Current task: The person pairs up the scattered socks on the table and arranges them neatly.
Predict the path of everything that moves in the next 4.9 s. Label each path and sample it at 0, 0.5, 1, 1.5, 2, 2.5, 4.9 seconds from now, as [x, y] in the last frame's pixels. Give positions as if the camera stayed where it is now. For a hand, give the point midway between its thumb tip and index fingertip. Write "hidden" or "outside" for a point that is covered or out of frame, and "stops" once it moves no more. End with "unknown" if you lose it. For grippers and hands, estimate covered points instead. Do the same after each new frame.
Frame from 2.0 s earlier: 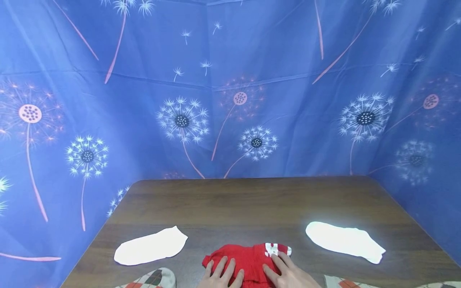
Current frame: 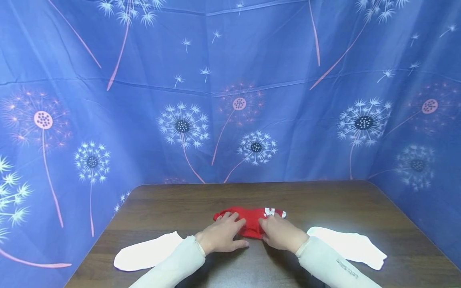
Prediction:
red socks with white motif: [251, 221] [250, 211] [250, 205] stops
left hand: [250, 240] [250, 227] [250, 218] [244, 220] [216, 221] [182, 225] [137, 250]
right hand: [268, 238] [268, 225] [267, 217] [268, 214] [240, 212] [202, 226] [187, 249]

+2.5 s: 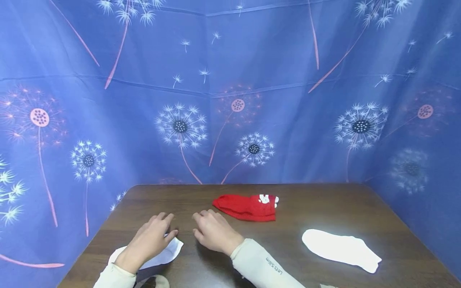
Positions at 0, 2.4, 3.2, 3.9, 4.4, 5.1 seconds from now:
white ankle sock: [158, 255] [149, 254] [156, 261] [157, 254] [161, 250] [173, 249]
left hand: [178, 226] [132, 251] [140, 251] [143, 248] [145, 246] [154, 247]
right hand: [198, 227] [183, 251] [187, 248] [186, 234] [192, 232] [202, 230]

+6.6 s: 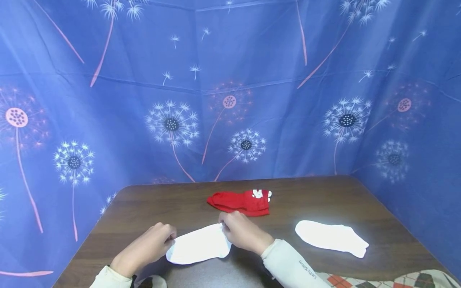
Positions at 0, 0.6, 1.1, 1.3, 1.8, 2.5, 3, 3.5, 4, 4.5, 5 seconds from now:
white ankle sock: [199, 245] [214, 241] [220, 240] [222, 242] [234, 247] [247, 253] [247, 257] [259, 262] stops
left hand: [173, 246] [188, 240] [195, 240] [199, 241] [207, 245] [216, 247] [220, 253] [223, 248] [236, 240] [246, 238] [264, 237]
right hand: [225, 229] [238, 225] [245, 226] [248, 228] [259, 232] [271, 239] [274, 245] [277, 241] [289, 223] [307, 210] [337, 210]

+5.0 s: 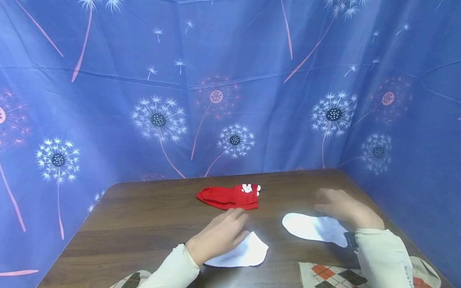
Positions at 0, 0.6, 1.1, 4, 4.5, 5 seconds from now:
white ankle sock: [316, 228] [316, 228] [316, 228] [322, 231] [315, 226] [305, 225]
left hand: [250, 230] [277, 221] [282, 219] [289, 224] [284, 218] [275, 217]
right hand: [322, 202] [334, 193] [334, 200] [340, 217] [333, 211] [323, 207]

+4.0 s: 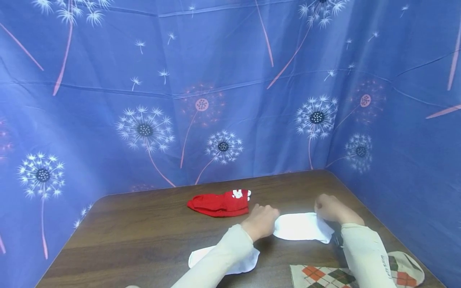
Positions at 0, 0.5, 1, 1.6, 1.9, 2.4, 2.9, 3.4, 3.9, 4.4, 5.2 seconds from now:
white ankle sock: [303, 226] [296, 221] [288, 220] [280, 219] [275, 218] [268, 220] [261, 221] [252, 225] [240, 230] [230, 232] [223, 244]
left hand: [280, 226] [274, 221] [265, 220] [256, 220] [250, 221] [243, 223] [233, 225] [224, 226] [212, 231] [205, 230] [192, 244]
right hand: [328, 217] [321, 210] [310, 208] [302, 205] [296, 205] [291, 204] [285, 203] [277, 208] [267, 214] [258, 217] [251, 227]

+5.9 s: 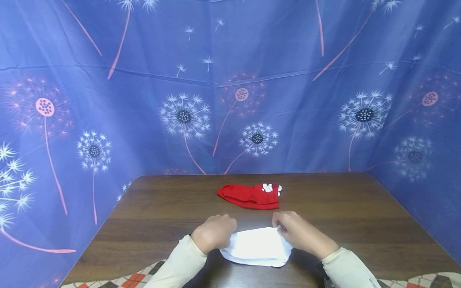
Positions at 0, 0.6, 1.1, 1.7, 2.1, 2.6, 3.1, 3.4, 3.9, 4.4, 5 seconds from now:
white ankle sock: [256, 244] [255, 246] [255, 247] [254, 243] [254, 243] [252, 237] [252, 226] [254, 221] stops
left hand: [230, 240] [230, 243] [248, 249] [252, 278] [252, 280] [251, 274] [251, 258] [252, 252] [252, 250] [254, 242] [232, 236]
right hand: [283, 230] [282, 235] [272, 247] [274, 267] [271, 269] [267, 259] [265, 244] [264, 240] [264, 240] [262, 241] [254, 244]

